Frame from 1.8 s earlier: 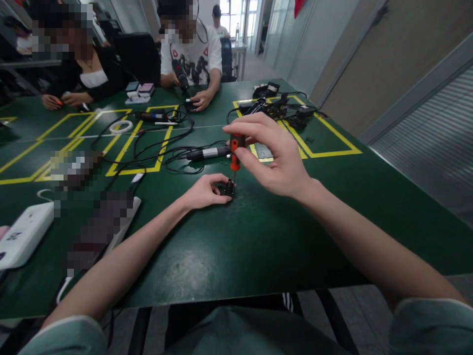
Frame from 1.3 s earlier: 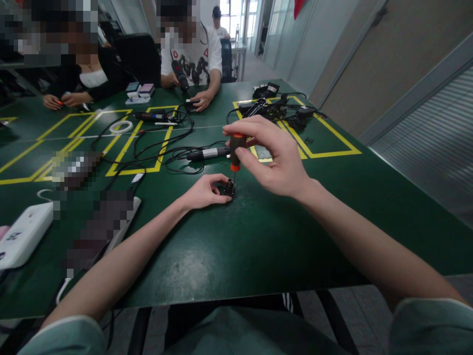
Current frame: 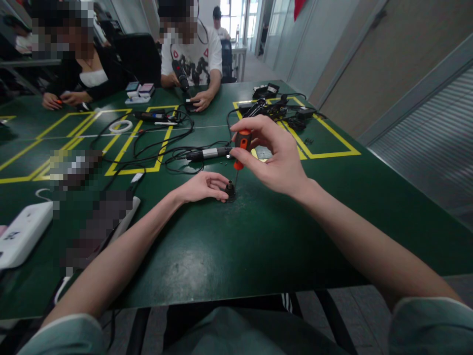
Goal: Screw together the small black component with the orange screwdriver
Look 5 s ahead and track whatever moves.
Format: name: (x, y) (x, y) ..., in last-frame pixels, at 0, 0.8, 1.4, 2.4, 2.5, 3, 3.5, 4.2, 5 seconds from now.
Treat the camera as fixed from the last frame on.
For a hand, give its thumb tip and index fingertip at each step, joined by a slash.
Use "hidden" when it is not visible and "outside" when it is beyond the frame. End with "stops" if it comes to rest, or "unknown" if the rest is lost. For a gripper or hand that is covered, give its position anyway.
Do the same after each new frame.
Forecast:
right hand: (229, 153)/(227, 134) (237, 144)/(224, 131) (234, 147)/(225, 131) (235, 145)/(223, 130) (232, 148)/(224, 131) (228, 154)/(223, 132) (234, 148)/(224, 132) (229, 151)/(226, 136) (234, 147)/(222, 134)

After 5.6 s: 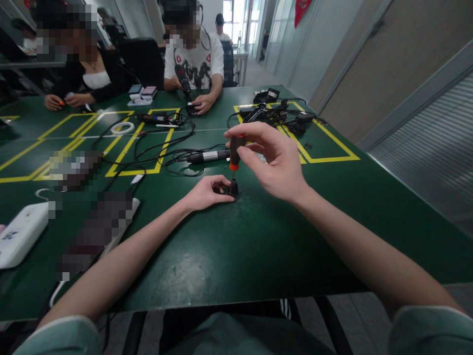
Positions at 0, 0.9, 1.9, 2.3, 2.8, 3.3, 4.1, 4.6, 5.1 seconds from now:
left hand: (235, 201)/(230, 192) (223, 192)/(231, 192) (221, 196)/(237, 193) (223, 193)/(236, 193) (220, 196)/(236, 193) (222, 194)/(236, 194) stops

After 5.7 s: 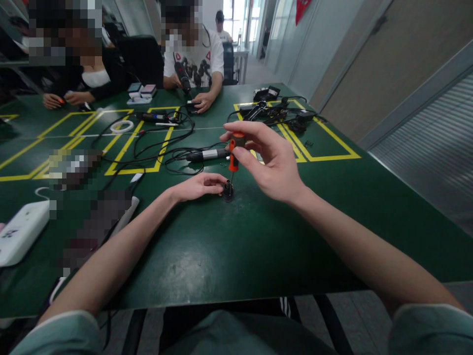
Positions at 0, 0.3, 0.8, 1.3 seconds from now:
left hand: (225, 193)/(229, 189) (228, 191)/(232, 191) (232, 199)/(227, 186) (232, 200)/(229, 191)

